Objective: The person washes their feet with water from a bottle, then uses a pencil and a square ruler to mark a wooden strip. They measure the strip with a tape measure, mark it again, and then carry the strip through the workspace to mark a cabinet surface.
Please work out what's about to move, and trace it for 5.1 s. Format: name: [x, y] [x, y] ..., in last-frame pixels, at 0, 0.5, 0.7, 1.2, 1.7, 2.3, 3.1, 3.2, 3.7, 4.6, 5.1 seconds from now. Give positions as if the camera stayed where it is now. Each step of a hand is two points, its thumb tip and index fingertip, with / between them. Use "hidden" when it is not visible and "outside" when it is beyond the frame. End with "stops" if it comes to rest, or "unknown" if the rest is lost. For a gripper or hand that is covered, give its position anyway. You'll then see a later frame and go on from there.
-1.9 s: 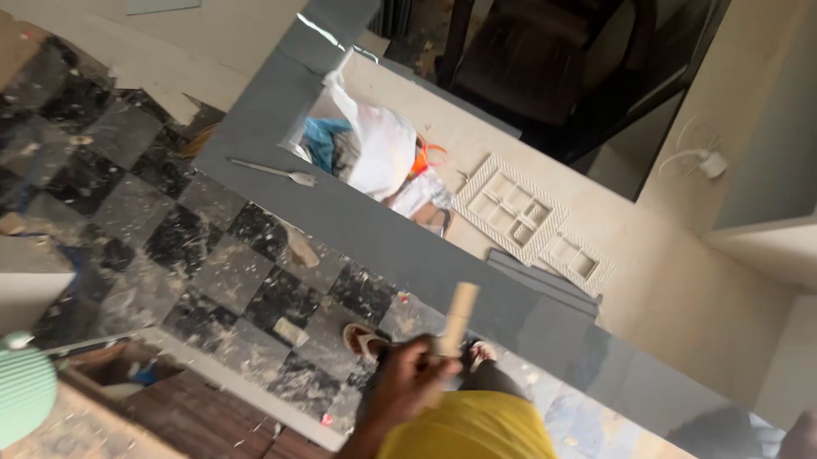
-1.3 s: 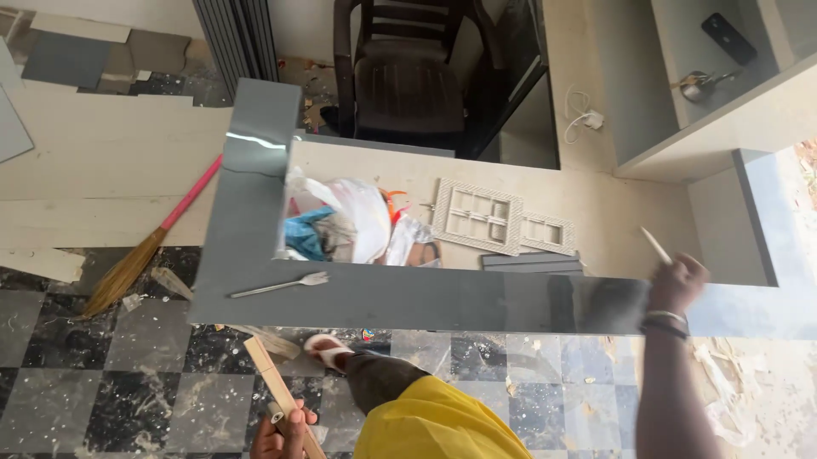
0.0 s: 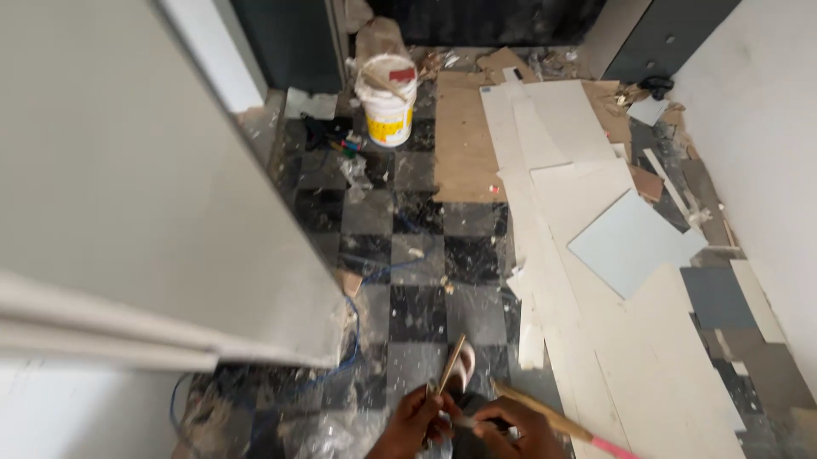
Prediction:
wooden strip with metal handles: [446, 376] [466, 177] [476, 119] [443, 9] [369, 10] [277, 15] [103, 36] [68, 28] outside outside outside
yellow pencil: [470, 422] [481, 176] [492, 126] [473, 88] hidden hidden hidden hidden [12, 69] outside outside
left hand: [436, 392]/[446, 402] [467, 188]/[470, 196] [480, 126]/[478, 133] [442, 17]/[443, 34] [373, 2]/[378, 11] [286, 16]/[294, 20] [114, 29]/[121, 35] [81, 22]/[88, 28] outside outside outside
right hand: [482, 423]/[481, 417] [491, 162]/[490, 168] [496, 114]/[494, 119] [462, 94]/[461, 95] [400, 42]/[394, 47] [315, 38]/[316, 50] [151, 52]/[154, 61] [117, 45]/[122, 57] [7, 57]/[26, 68] outside outside

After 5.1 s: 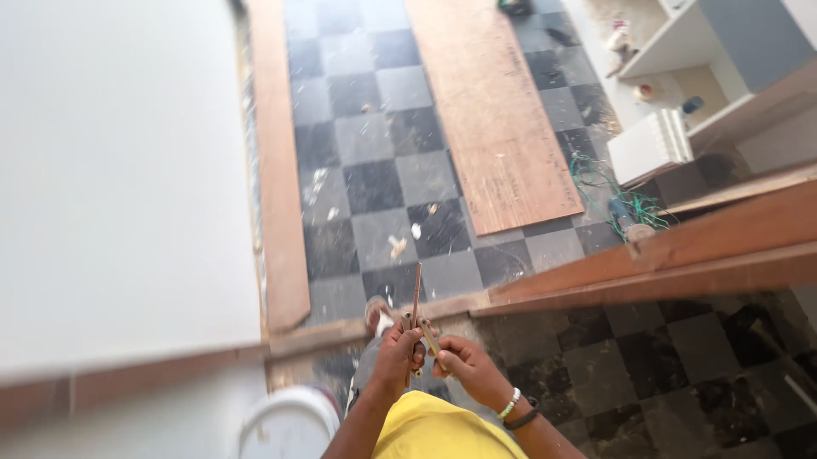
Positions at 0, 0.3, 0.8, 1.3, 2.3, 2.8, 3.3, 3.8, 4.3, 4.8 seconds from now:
wooden strip with metal handles: [415, 312] [431, 161] [419, 53] outside hidden hidden outside outside outside outside
left hand: [417, 330]/[423, 328] [439, 176]/[434, 179] [419, 57]/[425, 69] outside unknown
right hand: [443, 353]/[434, 357] [435, 193]/[428, 187] [479, 29]/[474, 39] outside [638, 29]/[640, 40] [623, 14]/[618, 19] outside outside outside outside

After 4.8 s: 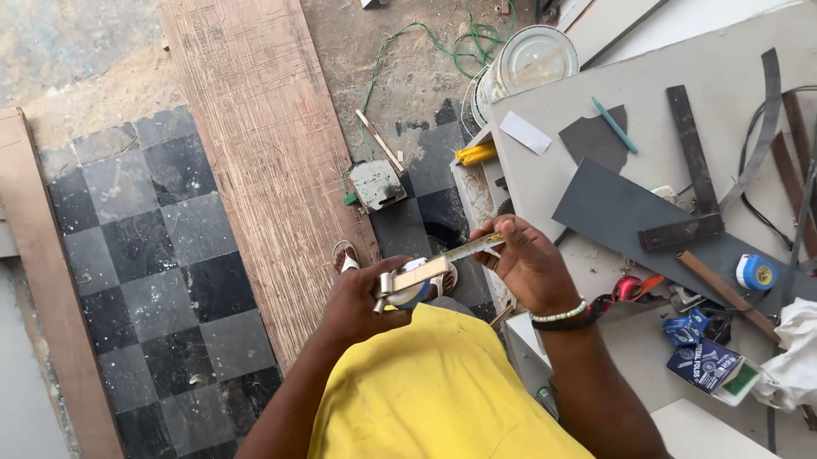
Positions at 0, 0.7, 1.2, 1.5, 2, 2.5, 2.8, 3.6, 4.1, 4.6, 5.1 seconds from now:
wooden strip with metal handles: [411, 277] [401, 270] [387, 284] [389, 316] [306, 419] outside outside outside outside outside outside
blue and white tape measure: [408, 286] [396, 280] [380, 295] [383, 330] [313, 433] outside outside outside outside outside outside
left hand: [408, 315]/[408, 258] [393, 310]/[390, 253] [381, 325]/[375, 267] [393, 357]/[376, 306] [326, 457]/[309, 416] outside outside outside outside outside outside
right hand: [507, 224]/[490, 229] [561, 210]/[546, 214] [652, 192]/[634, 197] [596, 189]/[581, 196] [336, 363]/[340, 359] outside outside outside outside outside outside

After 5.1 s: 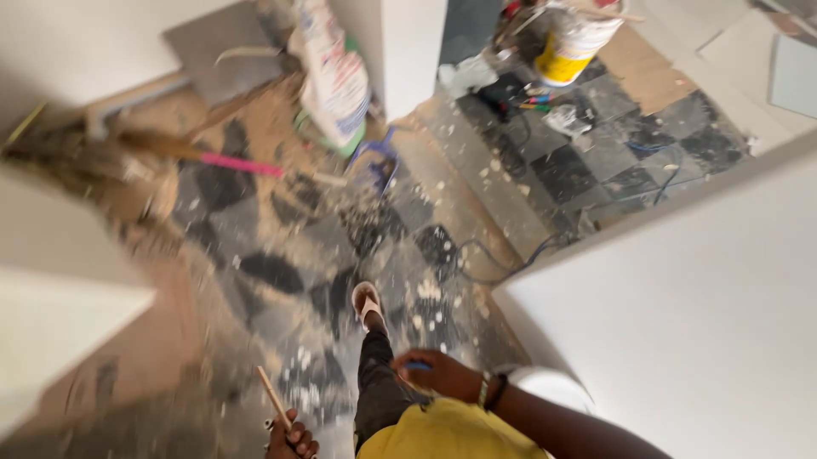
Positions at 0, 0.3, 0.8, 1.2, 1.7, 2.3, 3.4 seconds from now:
wooden strip with metal handles: [278, 408] [354, 197] [479, 88] [584, 12] [728, 29] outside outside
blue and white tape measure: [416, 370] [459, 213] [520, 121] [620, 70] [726, 100] outside outside
left hand: [277, 412]/[295, 407] [356, 175]/[368, 186] [478, 82]/[482, 95] [584, 5]/[582, 22] [731, 23]/[722, 37] outside outside
right hand: [406, 371]/[396, 370] [451, 199]/[442, 203] [523, 107]/[513, 114] [615, 60]/[608, 67] [739, 91]/[730, 101] outside outside

